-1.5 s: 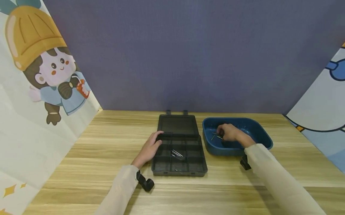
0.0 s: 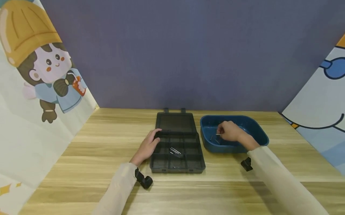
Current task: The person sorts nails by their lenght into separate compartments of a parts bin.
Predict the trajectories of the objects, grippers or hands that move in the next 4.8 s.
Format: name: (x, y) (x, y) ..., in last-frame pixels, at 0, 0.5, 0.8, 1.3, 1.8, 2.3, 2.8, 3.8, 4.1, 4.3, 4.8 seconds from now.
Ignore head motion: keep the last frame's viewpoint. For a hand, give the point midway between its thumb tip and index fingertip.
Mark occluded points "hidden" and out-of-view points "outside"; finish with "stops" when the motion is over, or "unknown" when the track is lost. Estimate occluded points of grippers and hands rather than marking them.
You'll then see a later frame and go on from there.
short silver nail: (218, 134) (214, 136) (208, 137) (194, 143) (183, 150) (177, 158) (177, 165) stops
right hand: (222, 136) (217, 138) (211, 139) (196, 145) (184, 151) (179, 159) (178, 160) (202, 139) (210, 135) (211, 134) (212, 137)

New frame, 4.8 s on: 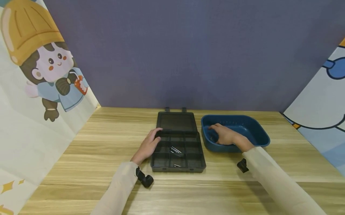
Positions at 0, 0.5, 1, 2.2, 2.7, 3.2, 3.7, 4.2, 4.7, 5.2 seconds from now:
short silver nail: hidden hidden hidden (213, 138) (215, 134) (216, 135) (207, 144) (191, 155) (181, 161) (178, 163)
right hand: (213, 137) (214, 140) (215, 141) (215, 140) (217, 136) (218, 138) (210, 146) (197, 157) (186, 163) (183, 164)

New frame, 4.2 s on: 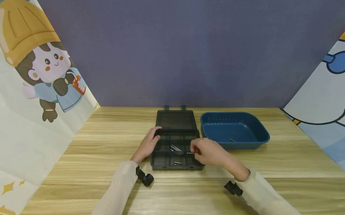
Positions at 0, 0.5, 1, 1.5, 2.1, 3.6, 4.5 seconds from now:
short silver nail: (190, 153) (181, 160) (178, 161) (178, 160) hidden hidden hidden
right hand: (197, 155) (186, 161) (183, 162) (194, 150) (213, 138) (230, 142) (228, 139)

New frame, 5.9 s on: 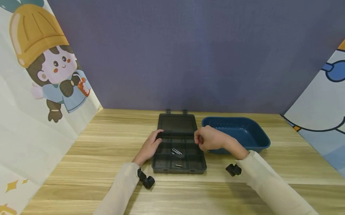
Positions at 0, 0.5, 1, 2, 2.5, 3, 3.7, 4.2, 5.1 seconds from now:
short silver nail: (198, 144) (183, 154) (179, 162) stops
short silver nail: hidden hidden hidden hidden hidden (217, 143) (217, 138) (219, 134) (209, 136)
right hand: (202, 147) (186, 155) (180, 159) (214, 138) (214, 142) (220, 144) (223, 139) (224, 136) (215, 138)

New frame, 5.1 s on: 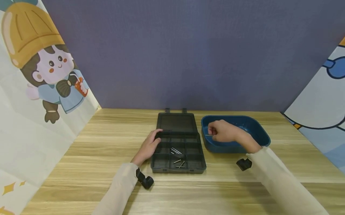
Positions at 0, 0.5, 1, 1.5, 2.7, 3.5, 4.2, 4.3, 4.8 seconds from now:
short silver nail: (208, 135) (196, 143) (185, 153) (178, 159) (177, 161) hidden hidden hidden hidden
right hand: (215, 137) (201, 145) (190, 155) (184, 161) (186, 158) (195, 131) (192, 119) stops

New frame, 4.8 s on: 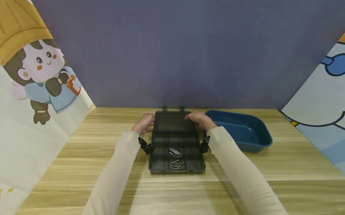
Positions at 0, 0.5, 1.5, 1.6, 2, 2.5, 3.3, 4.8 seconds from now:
dark plastic parts bin with hinged lid: (177, 150) (176, 148) (175, 143) stops
left hand: (156, 115) (154, 111) (150, 104) (149, 106) (146, 115) (145, 129) (151, 140) (160, 151)
right hand: (189, 118) (192, 112) (199, 104) (201, 105) (207, 116) (207, 134) (202, 145) (194, 152)

